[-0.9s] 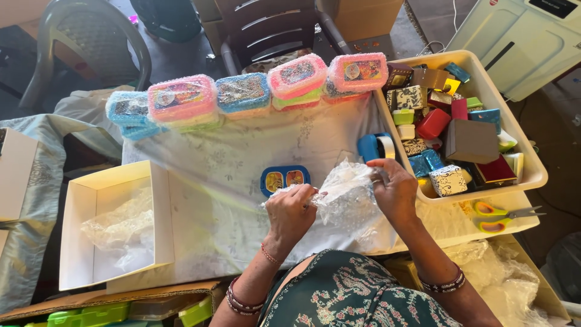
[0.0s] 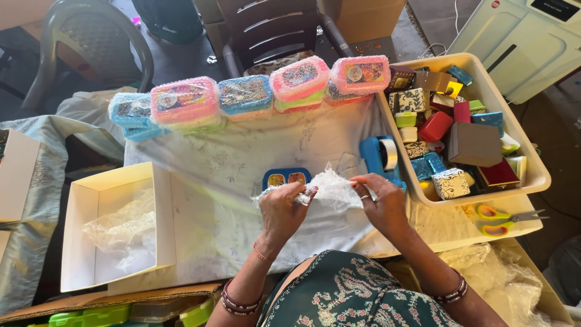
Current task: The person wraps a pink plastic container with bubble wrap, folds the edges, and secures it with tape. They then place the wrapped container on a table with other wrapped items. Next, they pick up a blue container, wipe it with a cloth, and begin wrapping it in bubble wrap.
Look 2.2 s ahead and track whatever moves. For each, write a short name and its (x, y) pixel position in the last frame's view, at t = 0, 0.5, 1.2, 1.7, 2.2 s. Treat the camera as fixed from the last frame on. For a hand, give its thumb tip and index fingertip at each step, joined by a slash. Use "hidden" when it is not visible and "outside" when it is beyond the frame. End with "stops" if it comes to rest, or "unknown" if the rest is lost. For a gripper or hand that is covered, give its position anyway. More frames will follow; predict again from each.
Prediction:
clear bubble wrap sheet: (330, 193) (332, 187) (334, 213) (337, 214) (346, 212)
left hand: (313, 190)/(304, 191) (303, 183)/(284, 156) (331, 185)/(325, 184) (330, 186)/(325, 186) (337, 193)/(336, 188)
right hand: (352, 185)/(352, 179) (368, 180)/(366, 178) (344, 193)/(348, 186) (347, 191)/(349, 174) (354, 179)/(351, 185)

